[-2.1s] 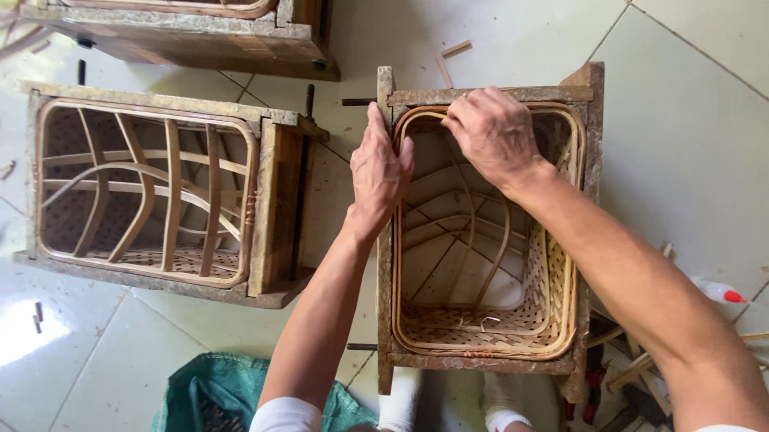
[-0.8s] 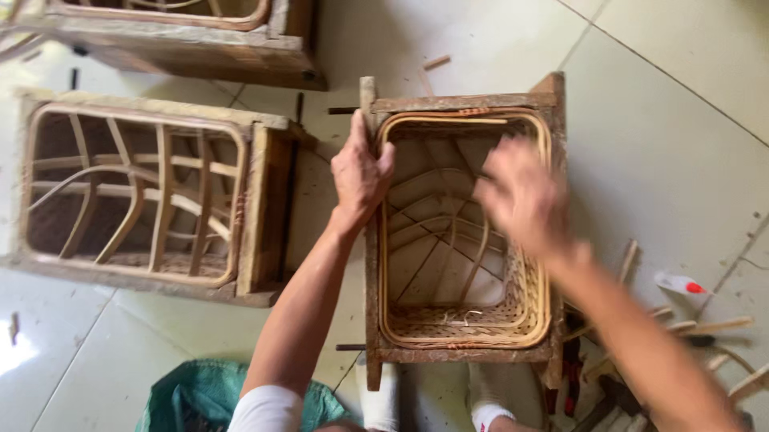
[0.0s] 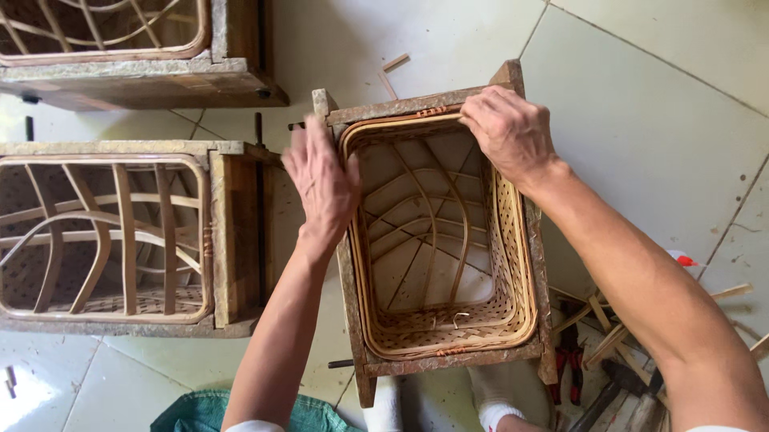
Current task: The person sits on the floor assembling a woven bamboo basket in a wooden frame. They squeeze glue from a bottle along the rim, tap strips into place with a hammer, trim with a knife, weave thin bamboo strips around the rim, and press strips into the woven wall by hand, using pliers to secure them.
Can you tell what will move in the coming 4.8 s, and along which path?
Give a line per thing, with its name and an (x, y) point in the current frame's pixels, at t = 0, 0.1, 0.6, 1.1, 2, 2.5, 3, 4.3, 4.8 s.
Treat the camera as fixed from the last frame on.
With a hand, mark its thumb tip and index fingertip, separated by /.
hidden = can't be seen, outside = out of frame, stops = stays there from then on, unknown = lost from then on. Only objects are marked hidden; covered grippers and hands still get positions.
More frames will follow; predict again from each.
woven bamboo basket in wooden frame: (436, 234) (437, 232) (428, 235) (405, 231) (406, 230) (432, 222) (433, 229) (447, 223) (439, 230)
pruning shears with orange and black handles: (659, 334) (659, 334) (659, 334) (659, 334) (659, 334) (685, 351) (511, 248) (451, 167) (608, 183)
left hand: (355, 150)/(329, 113) (373, 142)/(381, 111) (391, 130)/(416, 113) (388, 125)/(399, 123) (382, 131)/(396, 121) (391, 122)/(415, 107) (405, 130)/(421, 109) (416, 130)/(430, 104) (407, 131)/(442, 106)
right hand: (461, 115)/(468, 115) (462, 113)/(471, 118) (458, 117)/(464, 120) (633, 204)/(660, 168) (670, 390)/(726, 362) (675, 368)/(704, 338) (499, 271)/(495, 237) (438, 191)/(443, 189) (584, 200)/(626, 191)

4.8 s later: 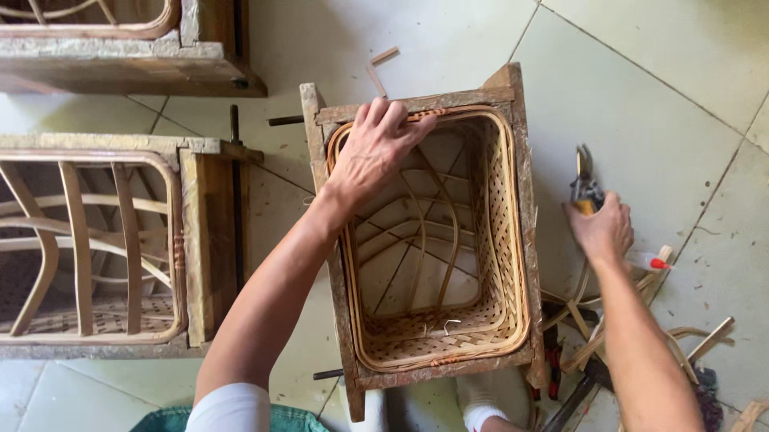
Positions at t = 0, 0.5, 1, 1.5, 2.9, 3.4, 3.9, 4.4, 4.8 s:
woven bamboo basket in wooden frame: (429, 238) (424, 242) (419, 244) (419, 243) (423, 242) (422, 229) (414, 245) (423, 240) (425, 238)
pruning shears with orange and black handles: (585, 190) (574, 206) stops
left hand: (398, 134)/(436, 111) (423, 141)/(424, 125) (418, 148)/(419, 131) (415, 159)/(421, 148) (425, 150)/(422, 145) (424, 139)/(416, 143) (411, 161)/(404, 162) (413, 152)/(405, 152) (410, 158)/(409, 158)
right hand: (563, 205)/(601, 198) (452, 128)/(433, 136) (435, 126)/(432, 131) (436, 137)/(436, 140) (488, 139)/(506, 121) (498, 233)/(493, 224) (519, 345)/(524, 336) (453, 380)/(447, 367) (388, 386)/(389, 376)

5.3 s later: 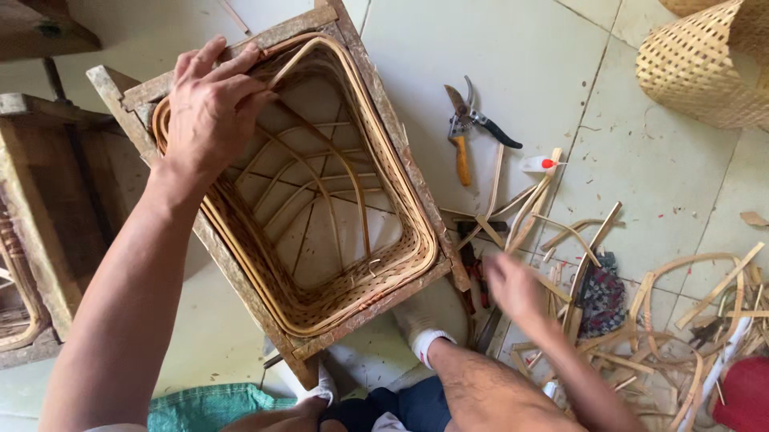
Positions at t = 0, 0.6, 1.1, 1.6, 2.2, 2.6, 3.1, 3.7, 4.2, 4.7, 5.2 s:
woven bamboo basket in wooden frame: (294, 186) (300, 184) (315, 182) (316, 183) (321, 171) (319, 172) (306, 176) (313, 191) (329, 182) stops
hammer with dark wooden handle: (490, 326) (506, 306) (533, 294) (407, 228) (322, 280) (364, 264) (428, 304) (521, 284) (497, 286) stops
left hand: (265, 98)/(260, 93) (262, 96)/(257, 89) (284, 83)/(278, 86) (288, 86)/(281, 86) (286, 84)/(276, 86) (284, 85)/(279, 83) (273, 85)/(272, 81) (262, 95)/(262, 92) (269, 90)/(272, 88) (273, 107)/(280, 86) (278, 115)/(280, 102)
right hand: (489, 265)/(488, 254) (496, 292)/(516, 285) (545, 309)/(543, 277) (449, 246)/(457, 231) (360, 293)/(346, 273) (412, 296)/(410, 264) (456, 314)/(444, 287) (518, 283)/(523, 278) (519, 259)/(523, 259) (297, 178)/(295, 181) (202, 133)/(237, 80)

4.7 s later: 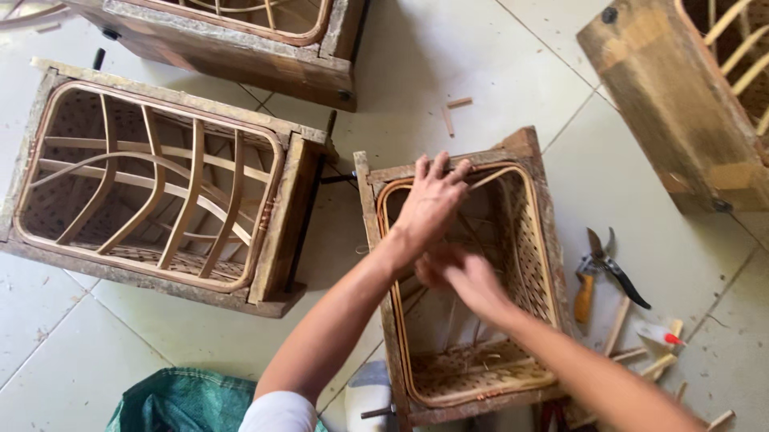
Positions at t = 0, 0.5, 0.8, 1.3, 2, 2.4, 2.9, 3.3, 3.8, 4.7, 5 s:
woven bamboo basket in wooden frame: (469, 282) (471, 284) (471, 284) (464, 290) (454, 287) (449, 287) (459, 286) (455, 286) (454, 286) (418, 274) (432, 280)
long curved bamboo strip: (628, 399) (628, 399) (628, 399) (628, 399) (628, 399) (628, 399) (628, 399) (628, 399) (628, 399) (628, 399) (674, 418)
left hand: (449, 202)/(461, 189) (453, 211)/(457, 201) (459, 211)/(460, 198) (449, 207)/(455, 195) (441, 207)/(441, 198) (436, 204)/(438, 198) (436, 196)/(439, 189) (436, 196)/(444, 171) (439, 192)/(445, 175) (416, 184)/(427, 174) (429, 188)/(436, 177)
right hand: (442, 262)/(435, 262) (387, 199)/(430, 172) (386, 198)/(430, 171) (382, 281)/(380, 260) (371, 286)/(365, 273) (372, 286)/(359, 273) (423, 252)/(419, 236) (526, 255)/(492, 239) (521, 262)/(493, 245) (684, 375)/(681, 373) (690, 364)/(695, 353)

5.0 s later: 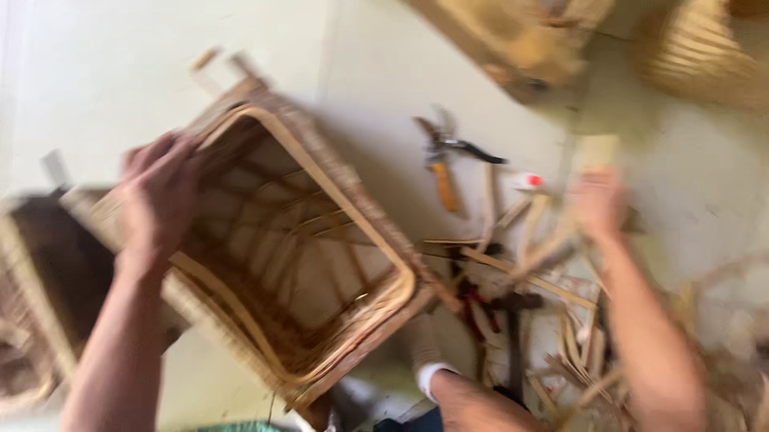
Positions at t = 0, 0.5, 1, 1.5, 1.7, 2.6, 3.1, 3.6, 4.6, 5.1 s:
woven bamboo basket in wooden frame: (267, 246) (278, 236) (276, 233) (288, 235) (287, 235) (298, 237) (362, 205) (316, 222) (283, 279) (282, 278)
framed basket with crossed bamboo braces: (42, 300) (42, 300) (42, 300) (42, 300) (42, 300) (42, 300) outside outside stops
hammer with dark wooden handle: (514, 334) (514, 334) (514, 334) (514, 334) (514, 334) (514, 334) (514, 334) (514, 334) (539, 323) (430, 316)
long curved bamboo strip: (565, 238) (363, 180) (336, 181) (313, 188) (317, 192) (247, 239) stops
left hand: (194, 160)/(191, 145) (217, 151)/(206, 131) (220, 154)/(209, 132) (210, 163)/(220, 121) (209, 169)/(223, 126) (139, 217)/(85, 189) (24, 354)/(14, 399) (110, 191)/(30, 163) (168, 319)/(120, 310) (406, 335)/(388, 325)
right hand: (573, 177)/(575, 164) (318, 116)/(300, 87) (284, 144)/(271, 121) (255, 160)/(247, 140) (254, 166)/(245, 145) (397, 283)/(398, 228) (478, 272)/(478, 232) (458, 258)/(462, 223) (525, 316)/(536, 318) (442, 329)/(438, 305)

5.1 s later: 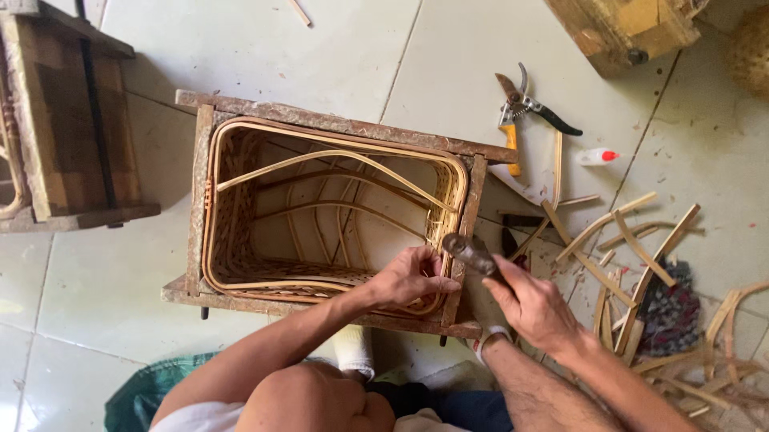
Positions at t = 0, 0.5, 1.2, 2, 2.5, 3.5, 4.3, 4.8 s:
woven bamboo basket in wooden frame: (334, 218) (331, 221) (335, 223) (345, 216) (347, 211) (368, 210) (365, 201) (364, 196)
hammer with dark wooden handle: (490, 270) (532, 208) (571, 270) (496, 175) (541, 187) (304, 254) (206, 172) (200, 160)
left hand: (458, 289)/(438, 279) (447, 265)/(433, 264) (438, 158)/(422, 126) (443, 152)/(426, 116) (323, 163)/(320, 110) (241, 218)/(193, 190) (247, 196)/(186, 167) (240, 193)/(194, 165)
right hand: (495, 288)/(493, 265) (520, 224)/(520, 222) (560, 269)/(557, 264) (490, 177)/(492, 169) (550, 195)/(546, 205) (302, 205)/(283, 222) (255, 176)/(249, 151) (254, 175)/(248, 141)

